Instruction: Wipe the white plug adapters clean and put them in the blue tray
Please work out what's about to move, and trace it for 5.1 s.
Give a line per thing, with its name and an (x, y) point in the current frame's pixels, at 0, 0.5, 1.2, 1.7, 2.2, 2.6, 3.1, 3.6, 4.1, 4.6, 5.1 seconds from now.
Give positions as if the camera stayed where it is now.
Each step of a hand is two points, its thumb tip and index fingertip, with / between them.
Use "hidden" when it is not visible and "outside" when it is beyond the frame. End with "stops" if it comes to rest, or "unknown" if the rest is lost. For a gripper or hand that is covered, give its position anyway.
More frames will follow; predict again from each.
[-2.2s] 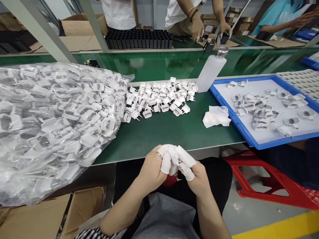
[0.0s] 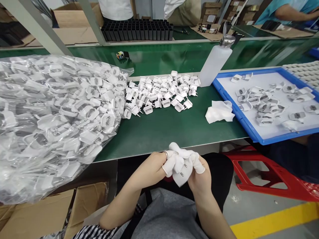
white plug adapter: (178, 163) (176, 160) (180, 157) (178, 154) (180, 156) (179, 157) (180, 159) (180, 160) (179, 170) (184, 157) (181, 157)
white wiping cloth: (183, 169) (182, 160) (188, 162) (197, 158) (188, 165) (197, 161) (193, 165) (190, 168) (184, 163) (192, 152) (192, 154)
left hand: (175, 159)/(173, 173) (174, 158)/(173, 165) (173, 149)/(180, 152) (174, 147)/(179, 161) (174, 149)/(181, 160) (175, 150)/(180, 165) (175, 153)/(183, 165) (175, 154)/(184, 166) (176, 168)/(176, 182) (179, 154)/(181, 168) (177, 150)/(180, 165)
right hand: (193, 153)/(183, 159) (179, 166)/(176, 177) (182, 168)/(181, 157) (195, 160)/(189, 155) (190, 178)/(178, 170) (200, 166)/(194, 161) unknown

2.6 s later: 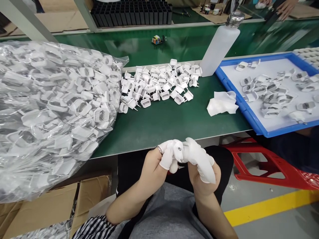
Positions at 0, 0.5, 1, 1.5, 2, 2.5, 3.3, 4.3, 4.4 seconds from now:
white plug adapter: (178, 153) (180, 155) (179, 155) (178, 166) (183, 152) (180, 152) (178, 145) (209, 131) (209, 133)
white wiping cloth: (197, 157) (193, 161) (190, 164) (183, 160) (192, 147) (192, 149) (188, 146) (234, 124) (236, 127)
left hand: (173, 146)/(179, 162) (173, 149)/(182, 161) (174, 150)/(183, 162) (175, 164)/(175, 177) (178, 149)/(180, 164) (177, 145)/(179, 160) (173, 147)/(178, 136) (204, 129)/(209, 134) (207, 130)/(211, 137)

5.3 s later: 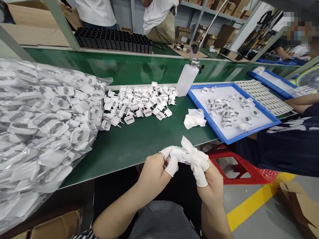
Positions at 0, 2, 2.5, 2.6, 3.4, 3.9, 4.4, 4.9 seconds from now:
white wiping cloth: (192, 153) (259, 110) (218, 148) (206, 148) (167, 148) (164, 154) (172, 158) (175, 133)
right hand: (193, 164)/(184, 152) (269, 114)/(264, 128) (224, 149)/(232, 164) (218, 144)/(215, 159) (174, 134)/(172, 140) (174, 165)/(159, 141) (178, 158)/(169, 131) (181, 134)/(167, 124)

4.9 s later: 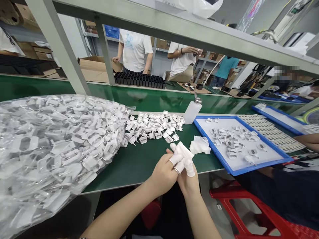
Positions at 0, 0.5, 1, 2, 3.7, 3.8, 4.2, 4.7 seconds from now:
white wiping cloth: (182, 155) (210, 99) (202, 99) (202, 99) hidden (192, 124) (209, 122) (182, 144)
plastic pump bottle with metal cap: (192, 111) (192, 111) (192, 111) (192, 111) (182, 130) (184, 129) (191, 130) (190, 128)
left hand: (179, 162)/(185, 162) (158, 167)/(159, 165) (158, 166)/(160, 164) (159, 164)/(161, 163) (174, 132)/(174, 129) (177, 130)/(177, 126) (199, 120)/(203, 116) (200, 110)/(196, 111)
right hand: (187, 156)/(176, 147) (206, 94)/(204, 94) (198, 96)/(196, 96) (196, 96)/(195, 95) unknown

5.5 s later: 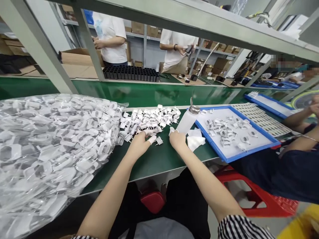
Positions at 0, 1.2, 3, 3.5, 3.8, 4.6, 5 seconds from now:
white wiping cloth: (172, 131) hidden hidden hidden outside (243, 183) (213, 110)
white plug adapter: hidden hidden (239, 228) (233, 224) (230, 218) (176, 148) (162, 137)
left hand: (153, 137)/(151, 137) (156, 139)/(151, 136) (228, 202)/(227, 199) (234, 234)/(231, 231) (234, 228)/(229, 223) (175, 152)/(173, 152) (155, 139)/(158, 139)
right hand: (167, 138)/(168, 134) (152, 139)/(151, 137) (223, 234)/(225, 236) unknown

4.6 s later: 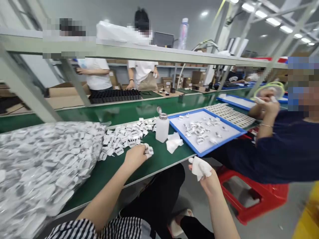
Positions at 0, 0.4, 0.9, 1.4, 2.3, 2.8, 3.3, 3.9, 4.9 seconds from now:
white wiping cloth: (201, 167) (172, 114) (164, 114) (163, 114) (166, 114) stops
white plug adapter: (150, 151) (140, 145) hidden hidden (138, 164) stops
left hand: (149, 155)/(148, 155) (132, 148)/(137, 148) (139, 154)/(141, 151) (140, 159)/(145, 152) (122, 167)/(122, 162) (115, 170)/(116, 167) (115, 173)/(117, 171) (118, 175)/(120, 172) (123, 172)/(124, 166)
right hand: (199, 160)/(193, 158) (167, 111)/(166, 110) (159, 111)/(159, 113) (157, 111)/(157, 111) (162, 114)/(159, 112) (162, 115)/(160, 113) unknown

